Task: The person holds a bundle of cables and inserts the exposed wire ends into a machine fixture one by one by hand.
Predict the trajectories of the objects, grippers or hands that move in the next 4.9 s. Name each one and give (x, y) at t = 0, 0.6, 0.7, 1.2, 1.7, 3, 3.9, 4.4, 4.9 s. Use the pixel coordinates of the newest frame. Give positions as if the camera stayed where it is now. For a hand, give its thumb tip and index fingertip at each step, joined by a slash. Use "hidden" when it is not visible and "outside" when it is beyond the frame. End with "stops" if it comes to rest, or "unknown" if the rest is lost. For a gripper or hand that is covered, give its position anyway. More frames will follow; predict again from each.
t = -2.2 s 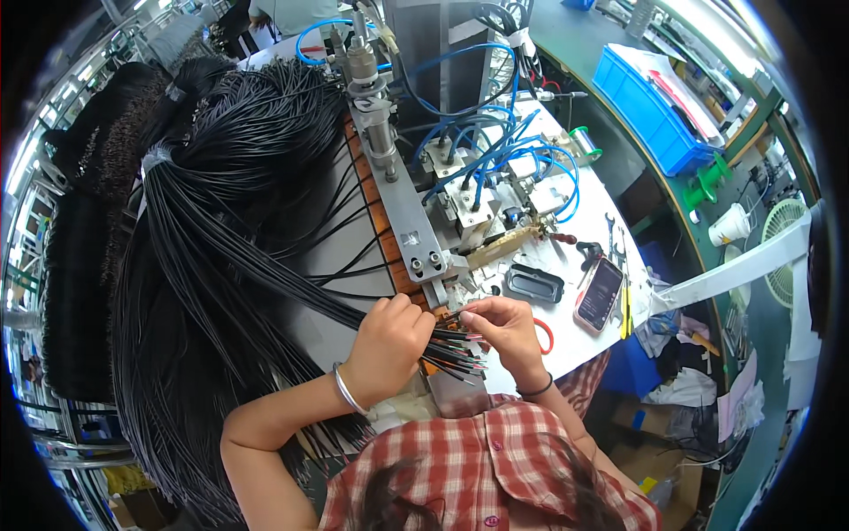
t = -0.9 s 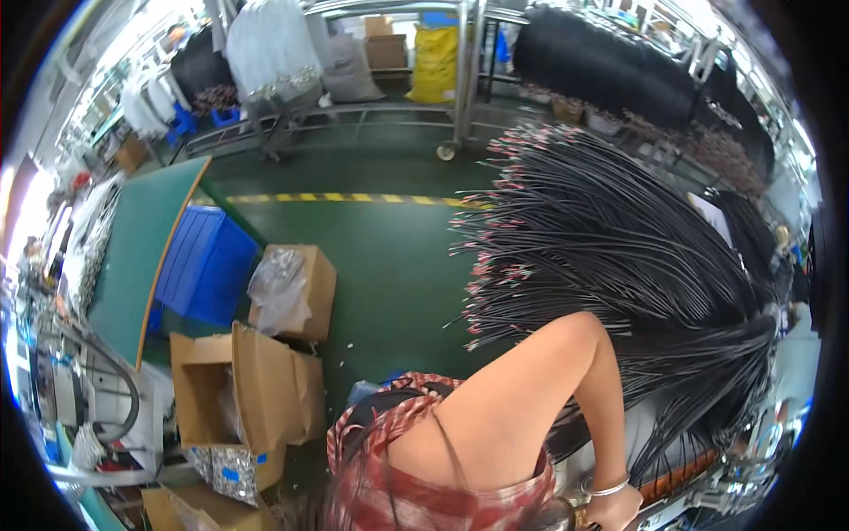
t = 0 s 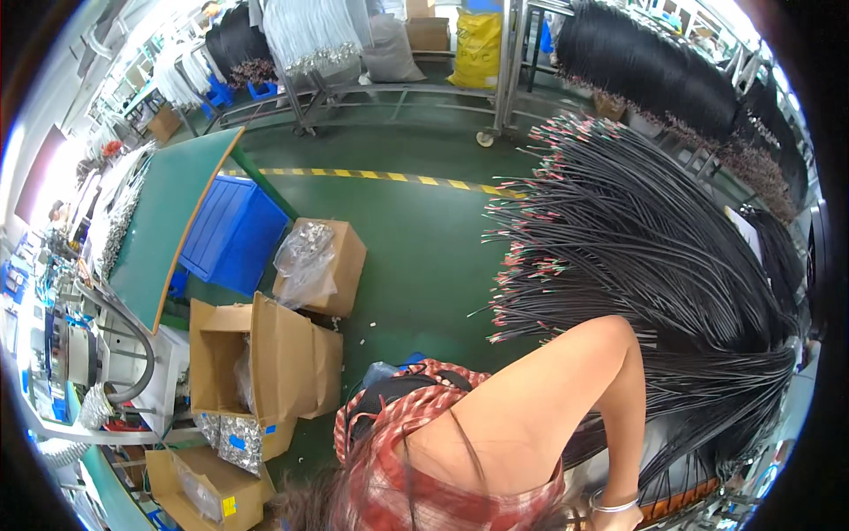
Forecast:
bundle of black cables: (696, 431) (694, 435) (693, 436) (657, 447) (678, 442) (677, 433) stops
left hand: outside/(605, 529) outside outside outside/(586, 530) (593, 501)/(599, 519) (593, 497)/(597, 513) (588, 501)/(588, 515) stops
right hand: (632, 453)/(632, 449) (632, 453)/(634, 449) (631, 456)/(632, 453) outside outside outside (567, 530)/(564, 530) stops

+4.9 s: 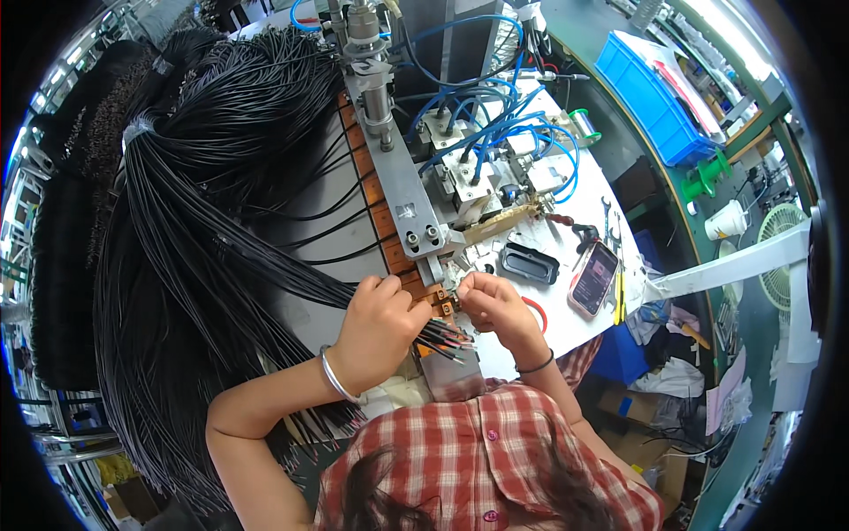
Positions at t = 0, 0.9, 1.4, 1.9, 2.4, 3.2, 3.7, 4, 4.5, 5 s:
right hand: (460, 291)/(462, 300) (454, 295)/(453, 295) (453, 302)/(448, 298) (459, 298)/(458, 301) (456, 293)/(460, 302) (458, 295)/(456, 294) (461, 293)/(462, 297) (457, 297)/(456, 299) (459, 294)/(455, 290) (462, 309)/(459, 308)

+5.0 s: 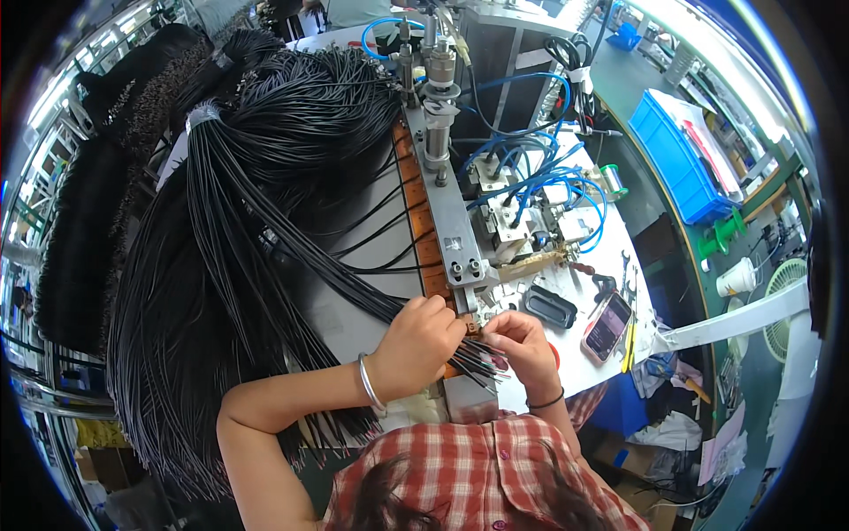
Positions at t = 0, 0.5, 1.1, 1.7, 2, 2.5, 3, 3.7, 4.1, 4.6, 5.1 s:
right hand: (487, 339)/(484, 338) (484, 322)/(487, 327) (487, 331)/(486, 320) (492, 340)/(491, 339) (489, 330)/(489, 328) (481, 330)/(482, 334) (479, 326)/(479, 323) (488, 327)/(483, 331) (481, 323)/(479, 324) (485, 340)/(481, 338) (484, 323)/(486, 331)

